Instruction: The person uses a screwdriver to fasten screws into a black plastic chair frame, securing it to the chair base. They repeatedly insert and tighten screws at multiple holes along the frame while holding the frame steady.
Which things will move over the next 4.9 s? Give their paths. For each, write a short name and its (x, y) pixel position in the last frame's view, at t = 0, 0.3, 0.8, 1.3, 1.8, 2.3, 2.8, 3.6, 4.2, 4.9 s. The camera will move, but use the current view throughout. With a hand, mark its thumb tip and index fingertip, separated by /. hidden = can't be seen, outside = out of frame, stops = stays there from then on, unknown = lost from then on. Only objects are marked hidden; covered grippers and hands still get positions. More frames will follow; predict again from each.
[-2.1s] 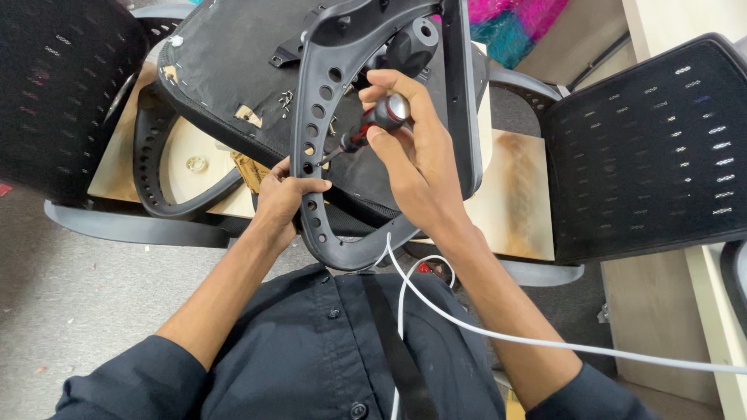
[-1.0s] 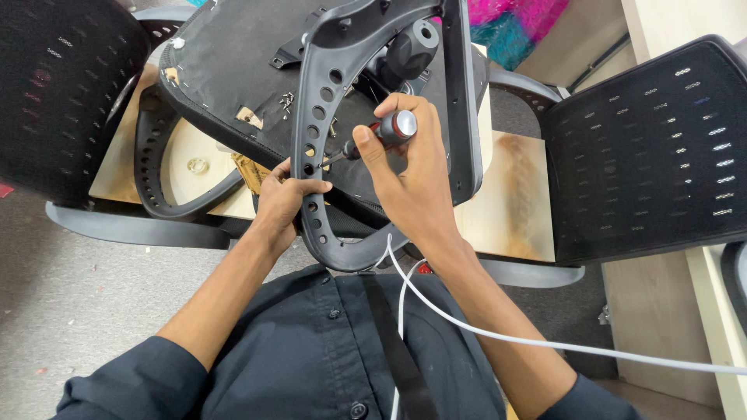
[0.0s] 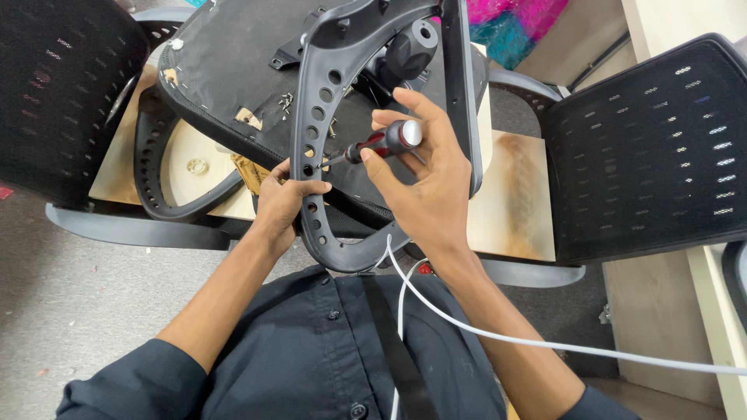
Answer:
red and black screwdriver: (376, 144) (373, 150) (392, 145) (401, 144) (405, 143) (407, 144) stops
left hand: (326, 189)/(310, 163) (326, 187)/(304, 163) (320, 171)/(281, 125) (318, 167)/(314, 166) (302, 182)/(306, 159) (311, 169)/(308, 155) (312, 173)/(305, 153) (311, 193)/(313, 182) (308, 187)/(313, 164) (309, 191)/(310, 163)
right hand: (366, 156)/(397, 96) (370, 167)/(378, 108) (384, 158)/(410, 104) (395, 156)/(423, 105) (399, 156)/(427, 104) (400, 157)/(429, 106) stops

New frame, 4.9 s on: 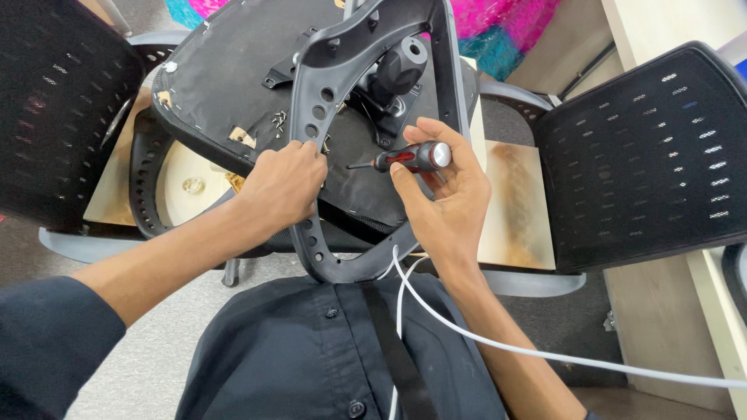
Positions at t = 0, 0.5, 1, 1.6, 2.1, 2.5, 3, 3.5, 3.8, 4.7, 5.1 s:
red and black screwdriver: (403, 159) (406, 158) (412, 161) (413, 171) (417, 178) (420, 180) (410, 186) (412, 182) (421, 178) stops
black plastic armrest frame: (312, 119) (312, 119) (312, 119) (316, 115) (317, 117) (311, 122) (267, 173) (269, 187) (284, 190) (343, 215) (349, 216)
left hand: (306, 206)/(306, 178) (301, 142)/(297, 140) (271, 126)/(269, 123) (308, 155)/(303, 153) (327, 166)/(315, 159) (325, 180)/(314, 162) (294, 235)/(286, 214) (317, 213)/(305, 216) (335, 196)/(336, 196) (398, 225)/(409, 229) (375, 225)/(384, 230)
right hand: (397, 172)/(421, 123) (401, 171)/(425, 123) (405, 175)/(431, 129) (405, 180)/(434, 143) (412, 186)/(438, 150) (413, 187)/(443, 150) (408, 195)/(436, 156) (409, 189)/(440, 151) (416, 185)/(447, 147) (417, 184)/(446, 149) (414, 184)/(440, 149)

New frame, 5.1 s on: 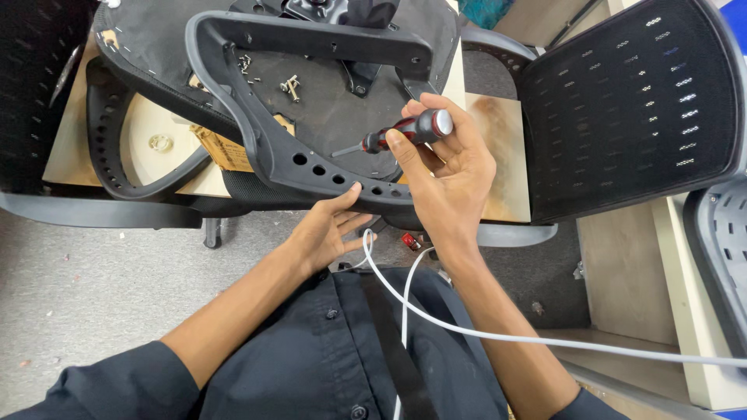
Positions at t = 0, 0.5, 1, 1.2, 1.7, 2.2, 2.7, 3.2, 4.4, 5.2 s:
red and black screwdriver: (399, 133) (352, 113) (333, 103) (320, 103) (301, 109) (325, 135) (309, 126) (311, 108) (305, 122) (308, 118)
small metal screw: hidden (318, 160) (310, 159) (300, 156) (297, 159) hidden hidden hidden (298, 160) (296, 159)
left hand: (356, 189)/(367, 195) (297, 162)/(270, 148) (300, 165)/(281, 150) stops
right hand: (394, 140)/(423, 100) (347, 106)/(368, 68) (323, 98)/(340, 55) (307, 112)/(313, 62) (286, 116)/(282, 95) (321, 102)/(318, 150) (320, 85)/(300, 120) (297, 94)/(296, 90) (304, 128)/(287, 94) (316, 131)/(295, 83)

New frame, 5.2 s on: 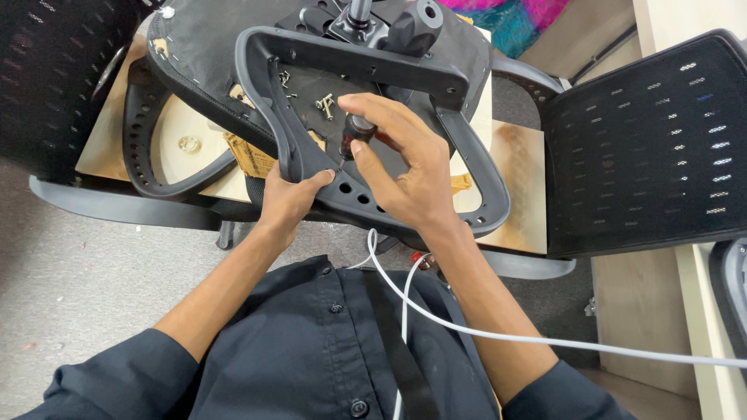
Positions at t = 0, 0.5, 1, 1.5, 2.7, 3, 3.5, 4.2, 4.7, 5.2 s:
red and black screwdriver: (355, 133) (356, 133) (364, 139) (360, 137) (353, 139) (351, 139) (354, 137) (345, 143) (347, 146) (349, 152)
left hand: (331, 174)/(314, 157) (332, 173)/(315, 156) (332, 174)/(314, 157) (332, 175)/(315, 157) (311, 161)/(309, 159) (311, 163)/(310, 166) (317, 166)/(309, 168) stops
right hand: (359, 146)/(349, 99) (349, 148)/(347, 102) (346, 149)/(354, 113) (352, 150)/(348, 122) (350, 151)/(349, 113) (344, 158)/(346, 118) (361, 141)/(358, 109) (353, 145)/(340, 123) (343, 158)/(331, 125) (336, 167)/(331, 130)

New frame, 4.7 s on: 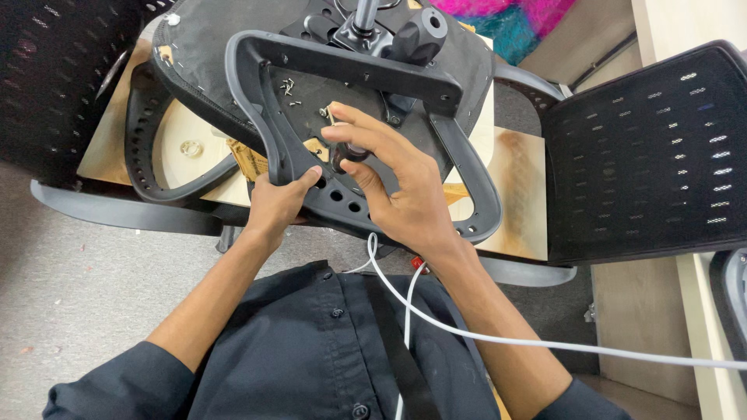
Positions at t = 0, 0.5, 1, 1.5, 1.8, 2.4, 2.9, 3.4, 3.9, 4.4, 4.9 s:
right hand: (343, 165)/(331, 132) (336, 173)/(331, 137) (342, 169)/(340, 137) (365, 160)/(348, 126) (341, 170)/(338, 141) (371, 159)/(357, 127) (351, 158)/(349, 114) (338, 167)/(335, 135) (351, 156)/(331, 133) (343, 175)/(349, 125) (362, 163)/(357, 118)

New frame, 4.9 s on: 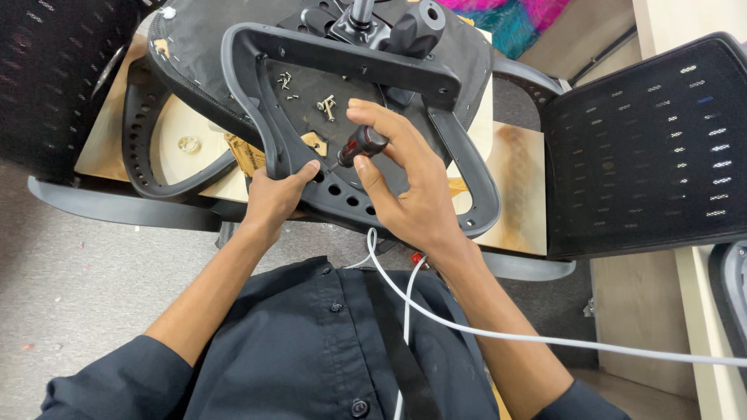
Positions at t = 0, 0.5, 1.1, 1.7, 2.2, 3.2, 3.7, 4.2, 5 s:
red and black screwdriver: (357, 145) (395, 138) (434, 151) (435, 154) (431, 150) stops
black plastic armrest frame: (341, 198) (343, 198) (368, 191) stops
left hand: (316, 164)/(305, 163) (316, 163)/(295, 165) (311, 190)/(300, 193) (326, 167)/(332, 165) (325, 167)/(334, 168) (322, 176)/(326, 167) (335, 181)/(332, 171) (332, 179)/(336, 172) (325, 184)/(319, 171)
right hand: (361, 159)/(355, 113) (405, 145)/(426, 98) (456, 154)/(478, 134) (455, 157)/(476, 138) (446, 153)/(468, 132) stops

